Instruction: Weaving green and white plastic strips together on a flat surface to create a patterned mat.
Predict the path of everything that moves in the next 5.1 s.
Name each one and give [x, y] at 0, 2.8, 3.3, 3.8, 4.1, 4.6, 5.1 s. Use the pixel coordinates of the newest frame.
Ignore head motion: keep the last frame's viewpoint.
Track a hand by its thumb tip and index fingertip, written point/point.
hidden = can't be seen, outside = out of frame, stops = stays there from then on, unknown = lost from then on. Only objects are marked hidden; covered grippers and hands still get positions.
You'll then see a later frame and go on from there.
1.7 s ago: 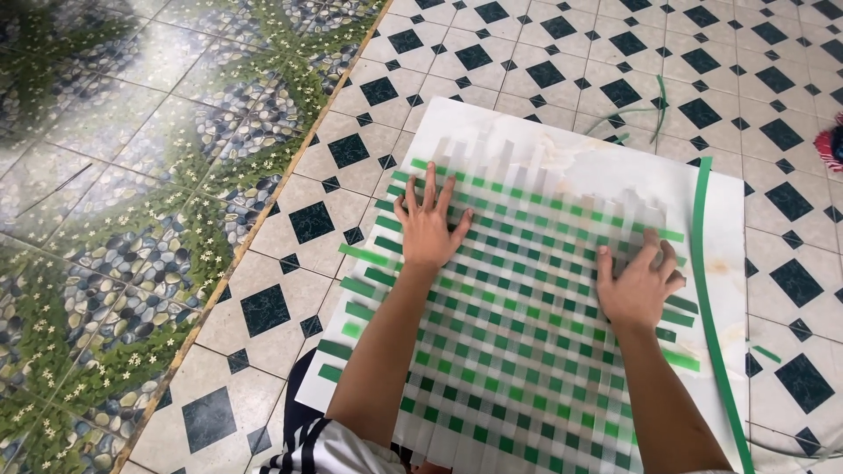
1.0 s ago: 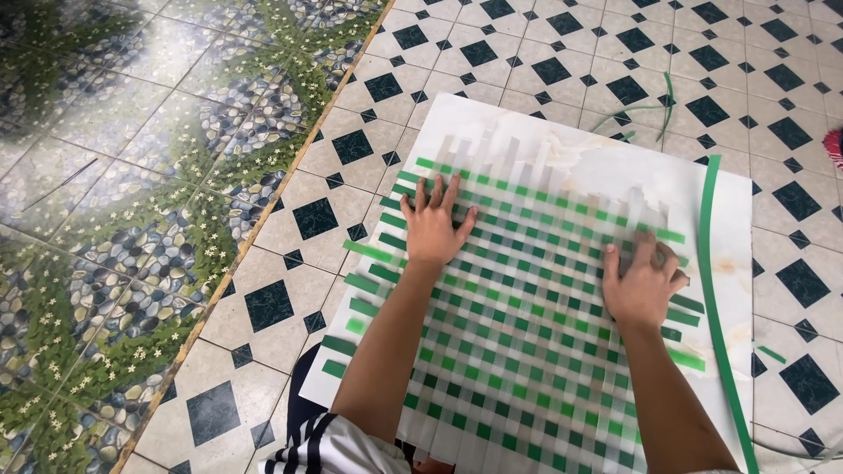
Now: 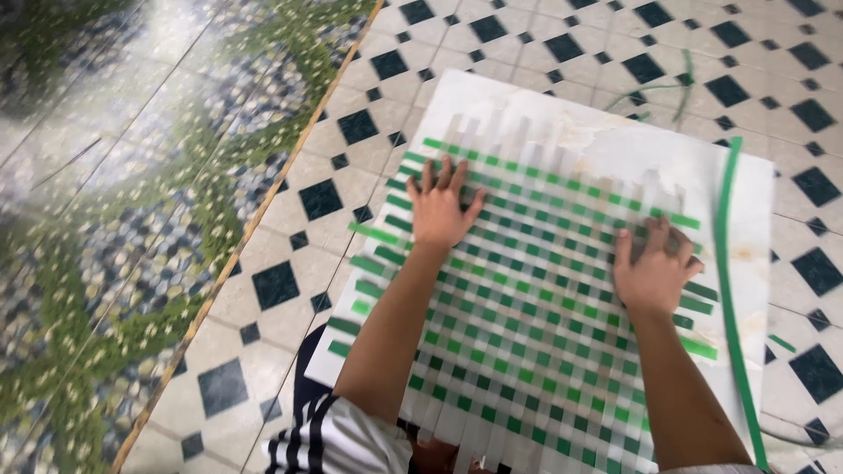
right hand: [624, 232]/[647, 223] [609, 244]/[636, 234] [615, 244]/[640, 235] [614, 246]/[640, 239] [616, 245]/[638, 236] [607, 229]/[647, 219] [577, 235]/[638, 204]

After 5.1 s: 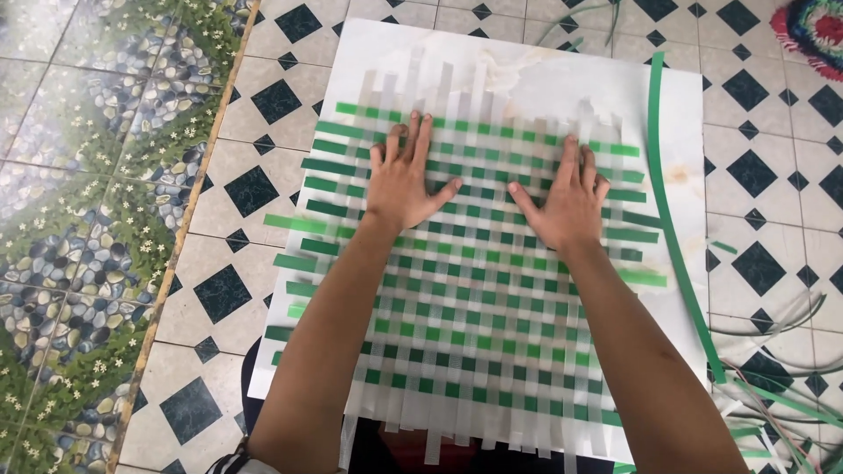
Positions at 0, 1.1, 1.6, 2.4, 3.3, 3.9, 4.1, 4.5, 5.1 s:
green and white woven strip mat: [466, 255] [467, 258] [461, 268] [444, 269] [452, 260] [451, 253] [450, 260] [452, 264] [457, 256]
left hand: [461, 182]/[427, 118] [450, 175]/[423, 127] [389, 351]/[363, 289] [400, 354]/[364, 298] [383, 304]/[390, 274] [382, 313]/[387, 280] [385, 323]/[391, 285] [380, 343]/[392, 294] [392, 345]/[384, 325]
right hand: [510, 187]/[568, 141] [522, 182]/[570, 146] [526, 223]/[570, 174] [501, 349]/[525, 309] [515, 334]/[514, 303] [511, 328]/[513, 299] [501, 356]/[510, 304] [501, 367]/[515, 314] [509, 357]/[520, 311]

